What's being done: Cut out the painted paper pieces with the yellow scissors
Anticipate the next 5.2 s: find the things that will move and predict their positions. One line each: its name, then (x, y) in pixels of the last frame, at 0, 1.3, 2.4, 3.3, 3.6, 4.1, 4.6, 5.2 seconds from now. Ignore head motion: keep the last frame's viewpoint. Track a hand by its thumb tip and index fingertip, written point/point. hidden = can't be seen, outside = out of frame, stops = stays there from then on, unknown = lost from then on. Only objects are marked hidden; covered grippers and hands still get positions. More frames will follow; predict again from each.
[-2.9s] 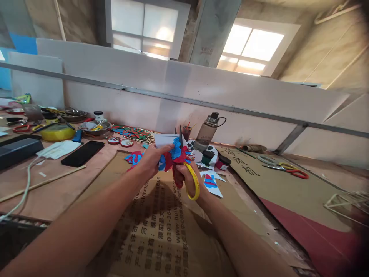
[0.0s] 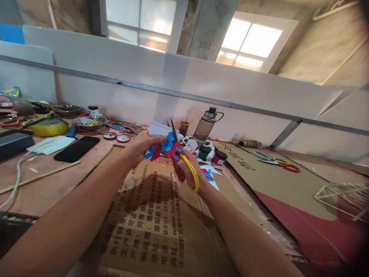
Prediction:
red and blue painted paper: (164, 143) (168, 139) (166, 137) (163, 136) (163, 135) (163, 136) (164, 139) (169, 140)
left hand: (170, 139)/(165, 136) (171, 139)/(167, 137) (172, 139)/(166, 137) (170, 135)/(164, 134) (170, 135)/(163, 132) (168, 134)/(162, 133) (158, 125)/(152, 125) (164, 135)/(157, 134)

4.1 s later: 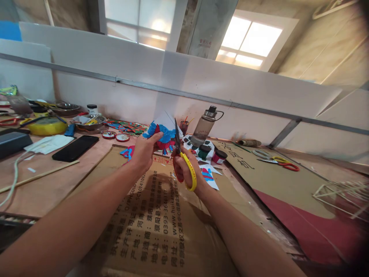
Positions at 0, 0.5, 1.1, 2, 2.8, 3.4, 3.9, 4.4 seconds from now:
red and blue painted paper: (163, 135) (163, 138) (169, 139) (172, 142) (174, 143) (171, 143) (174, 144) (178, 144)
left hand: (168, 133)/(162, 132) (158, 124)/(152, 124) (163, 134)/(156, 133) (166, 134)/(157, 132) (167, 134)/(162, 133) (166, 133)/(162, 130) (168, 135)/(161, 133) (172, 140)/(164, 139)
right hand: (171, 157)/(174, 156) (169, 158)/(176, 158) (171, 156)/(176, 154) (172, 156)/(183, 165) (174, 157)/(183, 163) (171, 158)/(180, 161) (172, 160)/(181, 163) (171, 153)/(175, 156)

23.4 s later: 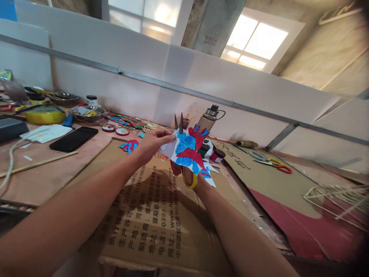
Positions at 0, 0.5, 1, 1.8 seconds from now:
red and blue painted paper: (186, 147) (187, 148) (178, 146) (173, 141)
left hand: (180, 137)/(173, 141) (181, 140)/(175, 141) (177, 136)/(172, 134) (176, 138)/(170, 133)
right hand: (169, 156)/(177, 167) (171, 153)/(179, 163) (174, 149)/(179, 161) (173, 150)/(181, 155)

